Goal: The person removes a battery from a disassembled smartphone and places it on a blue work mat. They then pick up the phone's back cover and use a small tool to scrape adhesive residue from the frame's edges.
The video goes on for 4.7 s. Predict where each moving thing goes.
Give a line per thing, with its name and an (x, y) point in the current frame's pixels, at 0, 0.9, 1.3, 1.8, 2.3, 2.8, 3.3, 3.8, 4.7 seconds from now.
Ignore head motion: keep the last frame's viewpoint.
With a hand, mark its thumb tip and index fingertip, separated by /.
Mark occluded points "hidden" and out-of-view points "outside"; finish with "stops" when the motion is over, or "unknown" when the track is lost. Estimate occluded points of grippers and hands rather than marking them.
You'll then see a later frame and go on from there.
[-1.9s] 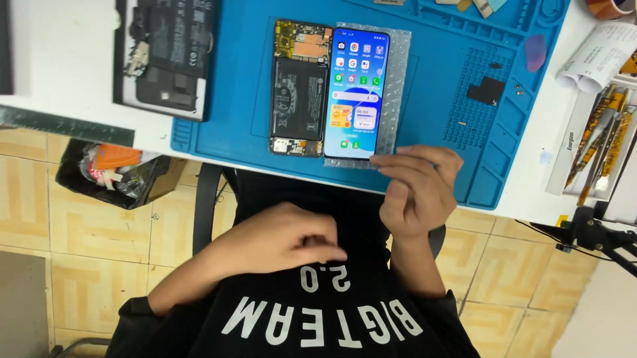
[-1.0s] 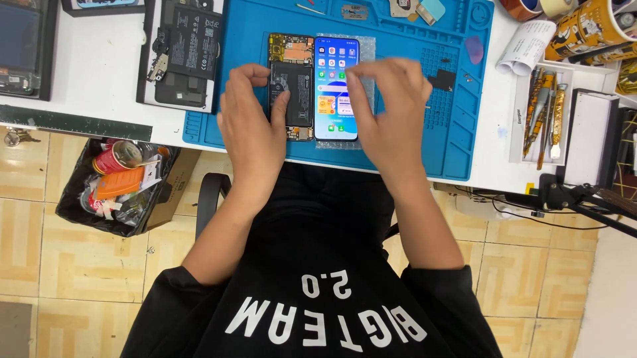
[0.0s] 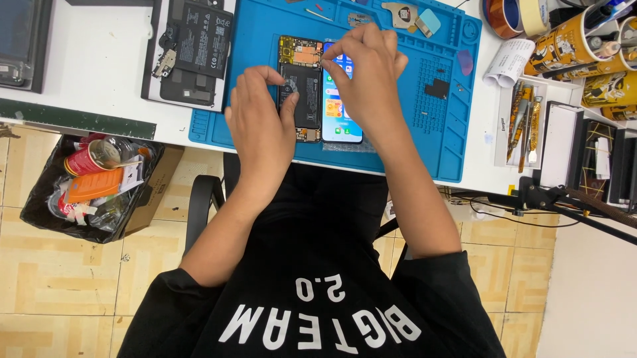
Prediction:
left hand: (291, 94)/(278, 86) (291, 93)/(274, 80) (291, 94)/(275, 81) (293, 94)/(276, 82) (291, 94)/(277, 82) (303, 130)/(304, 124) (313, 144)/(314, 134) (316, 145)/(317, 137) (316, 145)/(319, 135)
right hand: (324, 64)/(324, 59) (316, 65)/(319, 62) (314, 62)/(320, 61) (317, 61)/(322, 60) (311, 63)/(319, 61) (313, 111)/(325, 117) (311, 127)/(324, 132) (313, 132)/(319, 132) (332, 132)/(329, 125)

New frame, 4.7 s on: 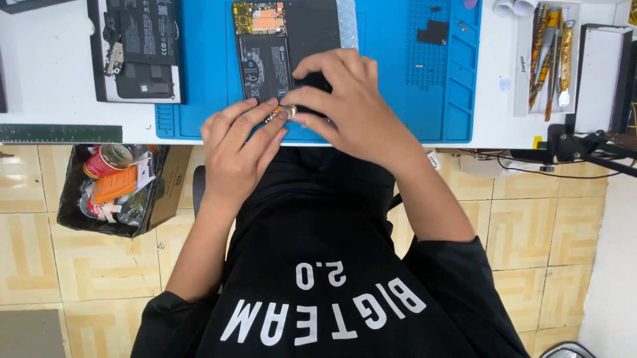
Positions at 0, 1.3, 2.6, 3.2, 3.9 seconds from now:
opened phone chassis with battery: (263, 60) (257, 68) (269, 66) (268, 71) (273, 84)
phone display panel: (314, 42) hidden (314, 43) (327, 42) (413, 181)
left hand: (283, 123)/(284, 112) (283, 125)/(284, 113) (286, 134)/(290, 121) (285, 136)/(290, 124) (328, 193)/(333, 128)
right hand: (293, 107)/(290, 99) (274, 108)/(289, 110) (299, 81)/(344, 36) (321, 83)/(359, 44) (467, 207)/(393, 174)

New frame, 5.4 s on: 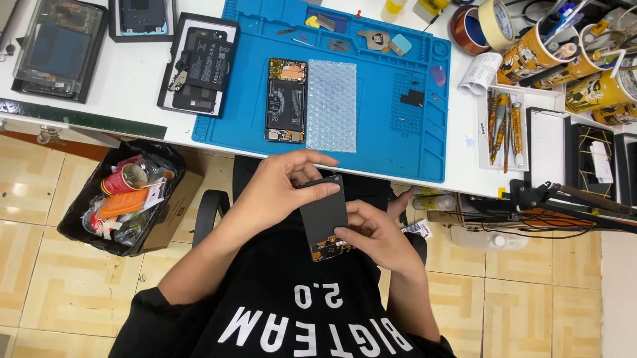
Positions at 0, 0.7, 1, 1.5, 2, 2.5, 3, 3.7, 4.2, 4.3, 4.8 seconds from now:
phone display panel: (324, 219) (338, 253) (345, 265) (346, 263) (327, 180) (321, 52) (273, 15) (284, 21) stops
bubble wrap sleeve: (331, 105) (331, 105) (331, 105) (331, 105) (331, 105) (331, 105) (331, 105) (327, 96) (341, 195) (299, 217) (202, 226)
white desk drawer: (45, 133) (45, 133) (45, 133) (45, 133) (45, 133) (45, 133) (45, 133) (45, 133) (45, 133) outside (67, 185)
left hand: (332, 190)/(333, 162) (369, 244)/(360, 223) (379, 256)/(366, 240) (382, 262)/(370, 238) (323, 158)/(319, 154) (284, 123)/(260, 105) (301, 125)/(268, 86) (331, 148)/(330, 142) outside/(9, 151) outside/(9, 145) (159, 252)/(151, 206)
right hand: (338, 232)/(329, 214) (358, 278)/(358, 251) (363, 288)/(363, 261) (363, 283)/(361, 259) (319, 218)/(349, 152) (324, 99)/(329, 32) (287, 36)/(286, 5) (332, 116)/(359, 95) (351, 211)/(352, 198) (317, 229)/(315, 219) (226, 237)/(228, 231)

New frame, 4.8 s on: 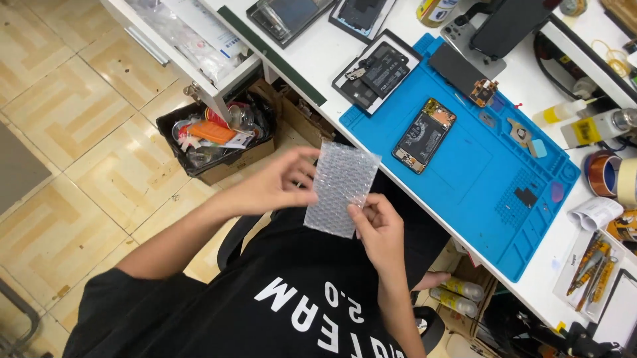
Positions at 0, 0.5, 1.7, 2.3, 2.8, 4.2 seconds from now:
opened phone chassis with battery: (424, 136) (424, 136) (424, 136) (424, 136) (431, 134) (460, 200)
bubble wrap sleeve: (341, 189) (188, 22) hidden hidden hidden hidden
left hand: (308, 187)/(317, 151) (202, 32)/(146, 8) (258, 240)/(254, 235) (393, 229)/(379, 226) (455, 163)/(460, 139) (465, 200)/(512, 203)
right hand: (350, 210)/(352, 206) (366, 234)/(357, 226) (382, 322)/(383, 321) (417, 239)/(419, 244) (399, 243)/(399, 236) (508, 238)/(530, 246)

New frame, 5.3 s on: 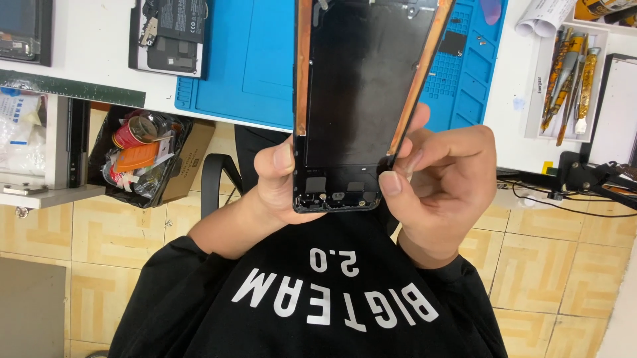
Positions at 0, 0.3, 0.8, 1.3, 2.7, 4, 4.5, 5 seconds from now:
opened phone chassis with battery: (356, 89) (355, 88) (346, 183) (342, 187) (313, 106) (371, 237) (371, 234) (359, 215)
left hand: (295, 154)/(326, 152) (295, 162)/(352, 137) (291, 234)/(348, 178) (294, 243)/(350, 192) (262, 183)/(297, 180) (332, 273)/(406, 177) (333, 273)/(407, 178) (347, 235)/(394, 159)
right hand: (388, 163)/(416, 166) (386, 167)/(417, 165) (379, 243)/(413, 231) (375, 244)/(406, 233) (351, 229)/(397, 195) (415, 215)/(426, 180) (417, 212)/(426, 177) (419, 175)/(427, 145)

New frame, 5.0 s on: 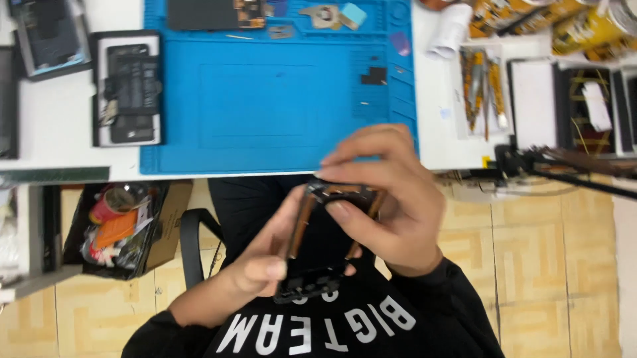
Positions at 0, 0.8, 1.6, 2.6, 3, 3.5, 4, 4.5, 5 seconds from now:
opened phone chassis with battery: (323, 241) (299, 148) (294, 137) (275, 150) (276, 138) (278, 139) (278, 134) stops
tape-wrapped scraper tool: hidden hidden (481, 80) (469, 142) (331, 118) (314, 126) (308, 125) stops
left hand: (290, 260)/(332, 186) (297, 156)/(311, 107) (294, 168)/(302, 109) (281, 173)/(267, 119) (283, 157)/(266, 114) (287, 154)/(269, 124) (284, 144)/(270, 122) stops
right hand: (331, 197)/(331, 173) (501, 110)/(506, 91) (470, 90)/(478, 86) (469, 145)/(472, 141) (329, 132)/(338, 104) (315, 130)/(310, 118) (312, 130)/(304, 113) (309, 129)/(301, 114) (309, 127)/(299, 112)

